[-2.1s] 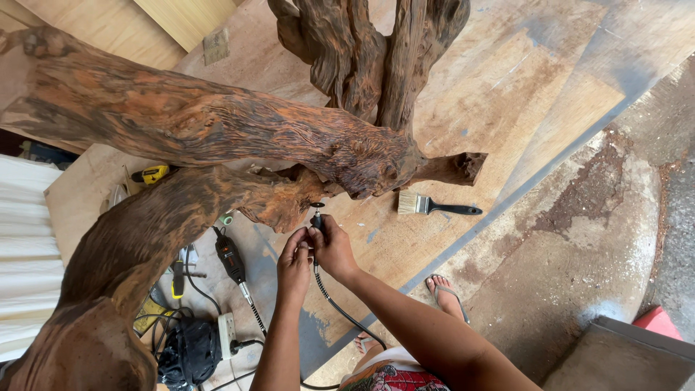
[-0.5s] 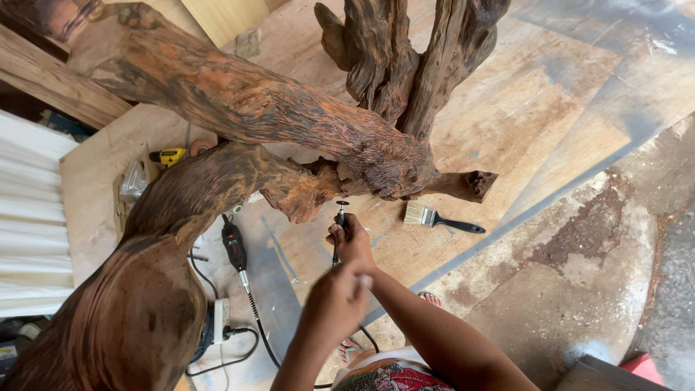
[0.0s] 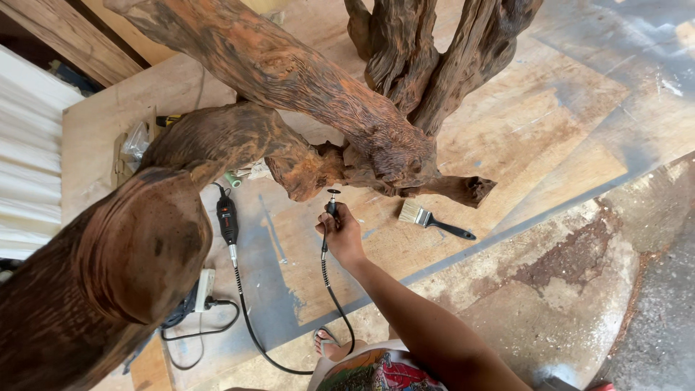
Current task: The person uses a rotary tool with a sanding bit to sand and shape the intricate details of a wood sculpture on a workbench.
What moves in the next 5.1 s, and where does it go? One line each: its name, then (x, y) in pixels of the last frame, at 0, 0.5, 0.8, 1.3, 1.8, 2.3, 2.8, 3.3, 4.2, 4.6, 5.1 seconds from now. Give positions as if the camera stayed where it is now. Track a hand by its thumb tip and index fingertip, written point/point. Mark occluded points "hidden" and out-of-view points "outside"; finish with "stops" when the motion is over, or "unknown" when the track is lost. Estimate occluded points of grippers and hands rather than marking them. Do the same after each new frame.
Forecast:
right hand: (327, 217)/(326, 215) (326, 221)/(324, 216) (322, 217)/(321, 212) (322, 213)/(322, 208) (323, 221)/(322, 217) (322, 228)/(321, 222) (314, 229)/(316, 222) (319, 224)/(320, 216) (324, 226)/(325, 211) stops

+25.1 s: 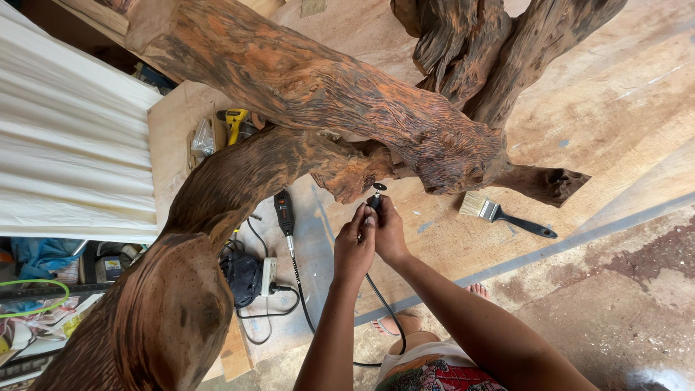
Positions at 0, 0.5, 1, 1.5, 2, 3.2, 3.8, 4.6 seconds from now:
left hand: (370, 225)/(363, 210) (370, 223)/(364, 209) (370, 225)/(364, 211) (367, 226)/(362, 212) (365, 229)/(362, 212) (369, 230)/(365, 214) (369, 232)/(365, 216) (376, 239)/(369, 220)
right hand: (368, 210)/(369, 205) (369, 208)/(371, 203) (370, 209)/(371, 204) (369, 211)/(370, 207) (369, 213)/(370, 206) (369, 214)/(370, 208) (368, 216)/(369, 210) (378, 221)/(378, 214)

